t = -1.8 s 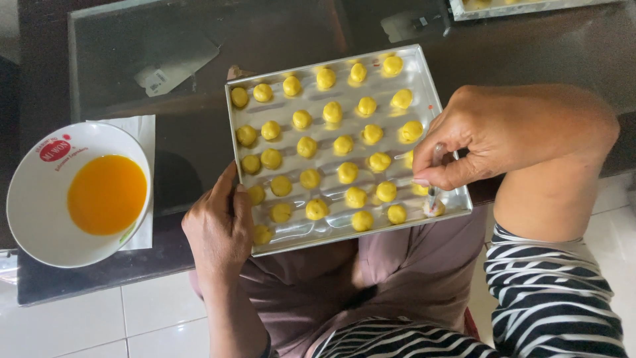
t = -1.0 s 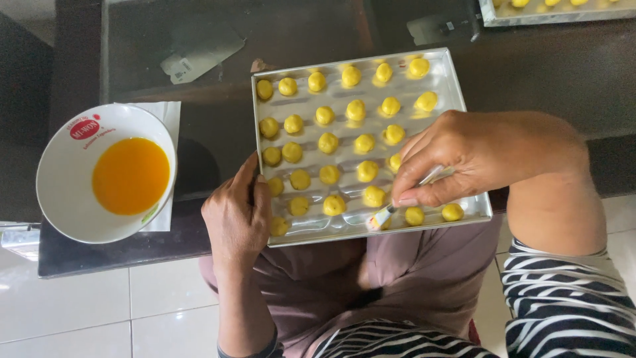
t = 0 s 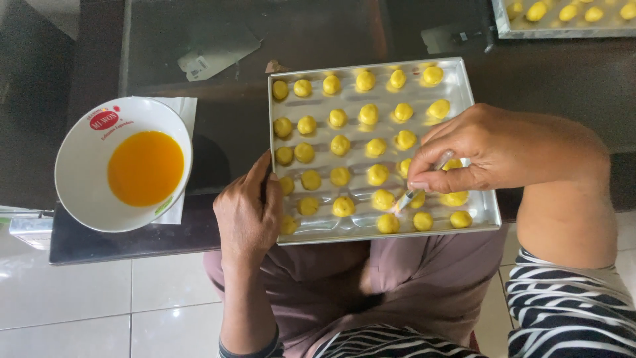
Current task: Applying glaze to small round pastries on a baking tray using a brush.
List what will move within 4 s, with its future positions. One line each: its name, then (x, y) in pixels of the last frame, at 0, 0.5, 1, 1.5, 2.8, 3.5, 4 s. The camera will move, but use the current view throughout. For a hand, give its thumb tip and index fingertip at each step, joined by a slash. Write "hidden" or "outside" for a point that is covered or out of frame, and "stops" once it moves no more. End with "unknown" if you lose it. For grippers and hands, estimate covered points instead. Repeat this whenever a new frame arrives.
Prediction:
small clear-handled brush: (417, 186) (349, 176) (331, 195) (330, 169) (321, 69) (340, 70) (338, 72)
right hand: (427, 191)/(416, 182) (361, 183)/(349, 174) (336, 200)/(328, 203) (336, 169)/(328, 173) (330, 65)/(321, 69) (348, 61)/(340, 70) (345, 66)/(339, 75)

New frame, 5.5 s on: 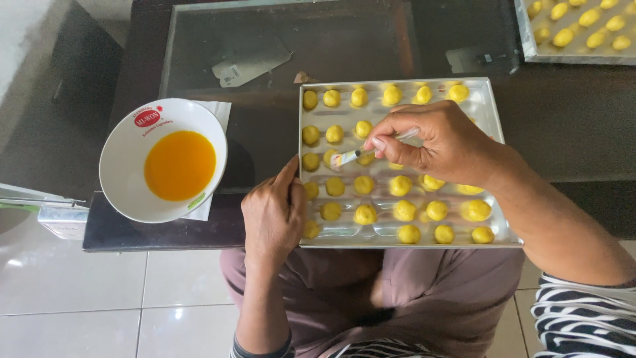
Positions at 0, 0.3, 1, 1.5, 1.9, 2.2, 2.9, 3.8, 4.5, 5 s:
small clear-handled brush: (374, 147) (374, 152) (369, 194) (401, 193) (408, 162) (407, 133) (404, 111) (399, 88) (439, 74) (442, 89)
right hand: (379, 144)/(375, 153) (379, 152)/(375, 160) (378, 192)/(377, 199) (411, 198)/(401, 193) (415, 165)/(405, 156) (414, 140)/(405, 129) (411, 113)/(403, 105) (408, 89)/(400, 85) (448, 68)/(438, 72) (450, 74)/(441, 85)

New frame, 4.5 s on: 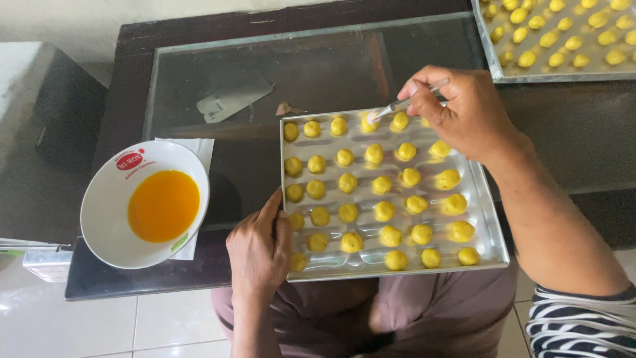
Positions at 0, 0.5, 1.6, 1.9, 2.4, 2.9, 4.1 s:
small clear-handled brush: (407, 99) (410, 114) (421, 144) (408, 162) (414, 154) (415, 168) (432, 103)
right hand: (415, 94)/(406, 98) (416, 100)/(410, 110) (423, 140)/(413, 140) (411, 163)/(406, 159) (416, 154)/(409, 145) (421, 170)/(412, 164) (440, 102)/(431, 100)

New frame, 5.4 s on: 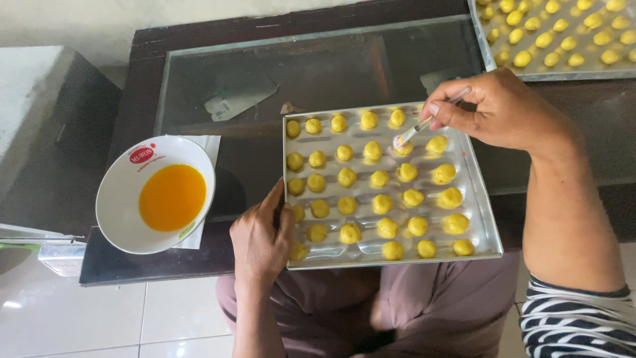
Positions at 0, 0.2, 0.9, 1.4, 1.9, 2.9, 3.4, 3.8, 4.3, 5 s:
small clear-handled brush: (430, 117) (436, 121) (431, 138) (430, 134) (428, 139) (446, 177) (431, 181) (438, 218) (438, 209) (455, 94)
right hand: (437, 114)/(430, 113) (443, 115)/(435, 111) (438, 135)/(428, 129) (435, 130)/(430, 126) (429, 134)/(425, 133) (446, 180)/(434, 167) (423, 179)/(421, 174) (434, 223)/(435, 225) (433, 213)/(431, 212) (456, 91)/(452, 86)

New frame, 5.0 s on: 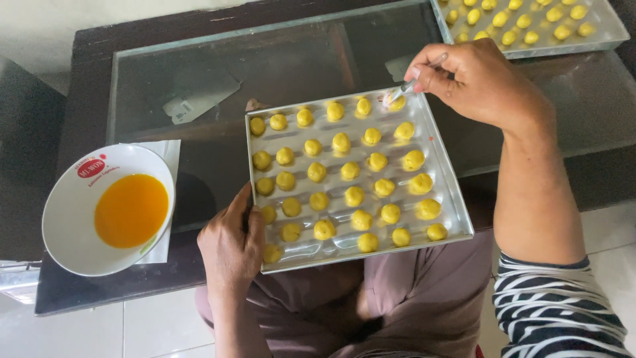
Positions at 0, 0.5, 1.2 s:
small clear-handled brush: (415, 80) (429, 76) (430, 111)
right hand: (416, 76)/(413, 72) (434, 62)/(431, 70) (433, 106)/(426, 106)

